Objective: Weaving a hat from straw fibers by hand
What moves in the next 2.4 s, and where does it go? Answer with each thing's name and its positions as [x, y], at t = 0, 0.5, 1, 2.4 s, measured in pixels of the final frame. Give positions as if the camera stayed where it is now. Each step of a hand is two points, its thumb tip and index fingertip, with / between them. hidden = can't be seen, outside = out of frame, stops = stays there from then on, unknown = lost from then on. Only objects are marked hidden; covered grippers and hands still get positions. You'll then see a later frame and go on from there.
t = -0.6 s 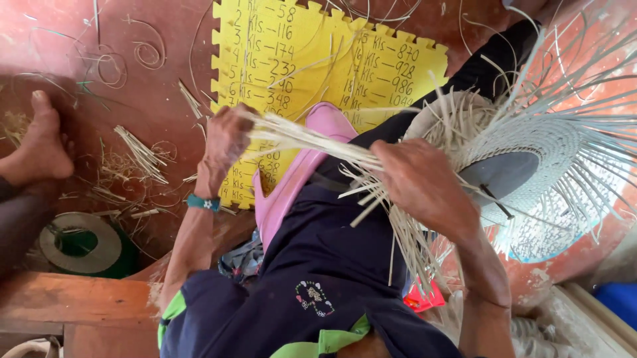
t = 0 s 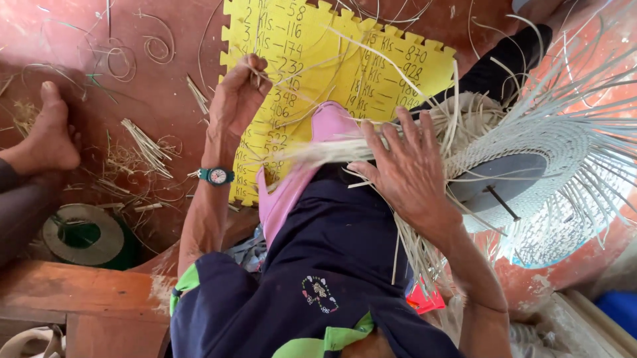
partly woven straw hat on a form: [498, 171] [492, 164] [491, 170] [504, 152]
loose straw strands: [318, 55] [330, 55] [325, 49] [379, 14]
left hand: [250, 67]/[252, 67] [277, 64]/[276, 57] [292, 48]/[289, 41] [385, 32]/[389, 40]
right hand: [349, 167]/[366, 126] [542, 195]/[534, 167] [565, 193]/[533, 187] [558, 187]/[518, 189]

